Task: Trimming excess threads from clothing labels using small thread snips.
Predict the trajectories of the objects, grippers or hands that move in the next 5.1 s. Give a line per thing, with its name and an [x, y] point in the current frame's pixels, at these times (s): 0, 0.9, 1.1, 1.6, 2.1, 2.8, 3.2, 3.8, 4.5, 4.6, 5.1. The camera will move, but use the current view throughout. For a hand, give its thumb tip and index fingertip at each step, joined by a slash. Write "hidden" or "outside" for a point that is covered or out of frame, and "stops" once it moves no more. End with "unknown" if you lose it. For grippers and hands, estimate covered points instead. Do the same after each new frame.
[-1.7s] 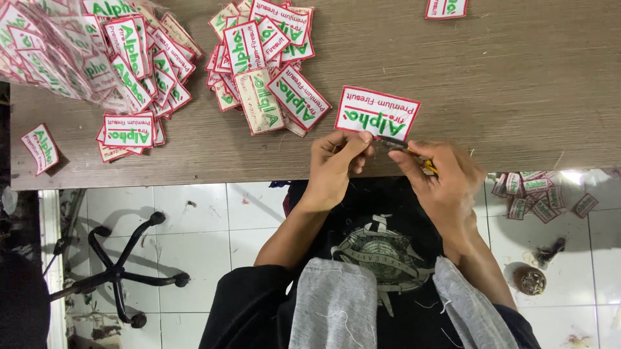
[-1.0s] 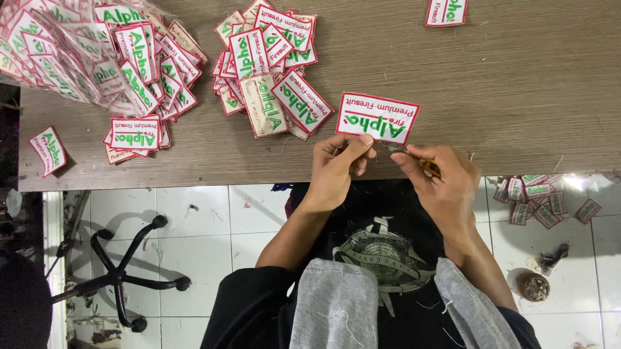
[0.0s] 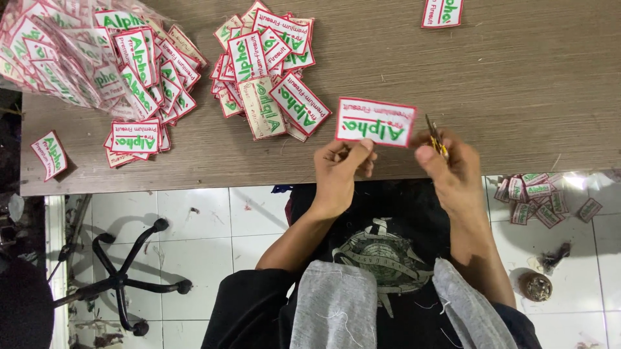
white Alpha label with red border: [376, 123] [378, 130] [380, 133] [375, 133] [372, 133] [377, 136] [380, 137] [390, 142] [383, 142] [382, 139] [376, 137]
yellow-handled thread snips: [436, 141] [422, 149] [419, 149] [423, 158] [412, 156] [428, 139] [396, 156] [476, 111] [443, 144] [434, 148] [424, 147]
left hand: [373, 142]/[372, 149] [389, 142]/[388, 147] [389, 142]/[388, 147] [382, 143]/[382, 144] [384, 144]/[379, 133] [380, 150]/[380, 153] [376, 152]/[370, 157] [394, 159]/[393, 157] [387, 150]/[388, 150] [384, 147]/[391, 147] [383, 135]/[392, 141]
right hand: [413, 143]/[414, 145] [405, 150]/[425, 143] [398, 151]/[421, 144] [406, 161]/[428, 157] [393, 156]/[415, 153] [429, 130]/[430, 125] [411, 129]/[395, 133] [446, 102]/[452, 94] [437, 144]/[445, 133] [417, 151]/[436, 139] [406, 147]/[428, 143]

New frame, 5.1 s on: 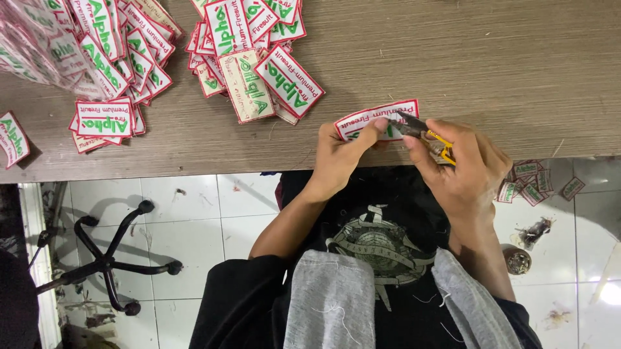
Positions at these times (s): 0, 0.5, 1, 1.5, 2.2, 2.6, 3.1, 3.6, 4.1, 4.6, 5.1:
white Alpha label with red border: [376, 122] [376, 128] [376, 129] [376, 127] [377, 127] [375, 130] [376, 125] [386, 123] [389, 125] stops
yellow-handled thread snips: [429, 134] [425, 129] [425, 131] [428, 127] [426, 129] [438, 132] [435, 134] [426, 140] [424, 142] [422, 140] [440, 162]
left hand: [384, 121]/[393, 127] [383, 128]/[379, 145] [387, 132]/[390, 125] [388, 134]/[384, 140] [390, 135]/[386, 141] [381, 135]/[376, 148] [380, 132]/[374, 132] [388, 129]/[381, 117] stops
right hand: [408, 134]/[434, 130] [408, 133]/[429, 120] [404, 135]/[427, 121] [409, 132]/[431, 119] [407, 130]/[427, 116] [420, 140]/[436, 122] [417, 142]/[437, 124] [412, 139]/[436, 130] [407, 139]/[433, 135] [405, 140]/[431, 132] [393, 145]/[426, 121]

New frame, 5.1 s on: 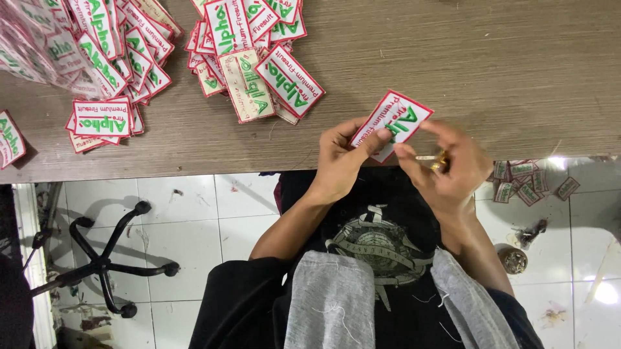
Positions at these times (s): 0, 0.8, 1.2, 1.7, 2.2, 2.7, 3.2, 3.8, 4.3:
white Alpha label with red border: [391, 125] [388, 133] [391, 133] [391, 126] [394, 128] [391, 129] [398, 139] [404, 130] [409, 129]
yellow-handled thread snips: [441, 161] [428, 144] [437, 144] [459, 136] [434, 141] [428, 142] [450, 143] [451, 134] [465, 135]
left hand: [392, 129]/[387, 118] [387, 135]/[391, 133] [389, 135]/[393, 133] [393, 137]/[386, 120] [388, 138]/[389, 127] [387, 138]/[389, 122] [380, 126]/[375, 101] [397, 125]/[399, 120] [353, 106]/[374, 108]
right hand: [394, 144]/[427, 121] [407, 143]/[434, 140] [416, 146]/[438, 139] [443, 132]/[439, 126] [415, 139]/[441, 136] [408, 144]/[435, 139] [421, 138]/[428, 143] [406, 144]/[441, 114] [431, 129]/[433, 137]

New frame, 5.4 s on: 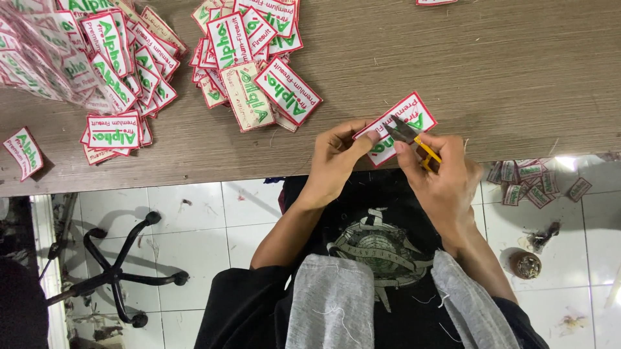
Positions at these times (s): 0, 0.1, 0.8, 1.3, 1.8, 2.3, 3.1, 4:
white Alpha label with red border: [394, 129] [389, 131] [390, 131] [382, 131] [365, 134] stops
yellow-handled thread snips: [416, 142] [412, 145] [409, 148] [440, 131] [422, 141] [433, 142] [448, 154] [431, 142]
left hand: [384, 132]/[385, 121] [382, 132]/[383, 123] [379, 130]/[380, 124] [387, 148]/[382, 128] [386, 134]/[372, 156] [389, 135]/[374, 154] [387, 137]/[379, 139] [373, 138]/[350, 156]
right hand: [399, 143]/[424, 139] [395, 144]/[418, 141] [397, 147]/[417, 144] [414, 130]/[416, 136] [403, 140]/[426, 128] [413, 144]/[437, 130] [405, 154]/[431, 127] [411, 146]/[433, 135]

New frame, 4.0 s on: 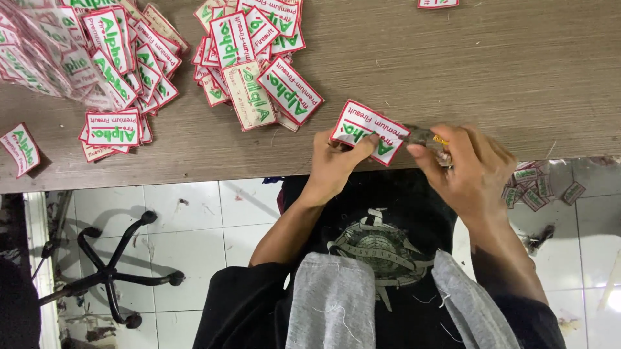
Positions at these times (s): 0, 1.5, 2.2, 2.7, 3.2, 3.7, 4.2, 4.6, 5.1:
yellow-handled thread snips: [433, 142] [407, 150] [425, 146] [417, 143] [473, 97] [431, 143] [423, 144] [420, 145] [412, 141]
left hand: [376, 137]/[353, 155] [377, 140]/[371, 152] [374, 132]/[369, 134] [372, 135]/[367, 135] [374, 135]/[368, 135] [374, 132]/[366, 119] [371, 134]/[367, 128] [372, 136]/[364, 125] [368, 139]/[360, 129]
right hand: [413, 146]/[435, 135] [406, 136]/[399, 132] [410, 151]/[426, 138] [404, 145]/[424, 145] [446, 93]/[428, 107] [412, 139]/[432, 135] [405, 140]/[424, 137] [398, 142]/[420, 136] [402, 143]/[417, 143]

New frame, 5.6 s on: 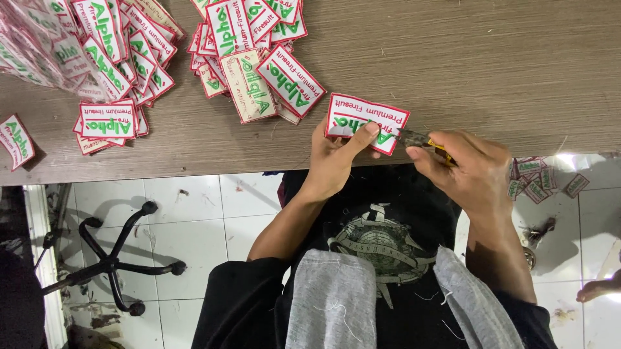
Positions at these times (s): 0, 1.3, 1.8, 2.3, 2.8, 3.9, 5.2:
yellow-handled thread snips: [428, 143] [451, 133] [441, 137] [424, 145] [447, 135] [432, 133] [455, 131]
left hand: [375, 126]/[372, 124] [383, 130]/[377, 125] [383, 129]/[378, 129] [386, 129]/[380, 127] [385, 134]/[378, 131] [381, 131]/[378, 135] [388, 130]/[386, 123]
right hand: [414, 148]/[433, 142] [415, 144]/[446, 138] [435, 134]/[438, 141] [405, 144]/[428, 143] [430, 142]/[437, 136] [417, 138]/[437, 131] [431, 128]/[444, 126]

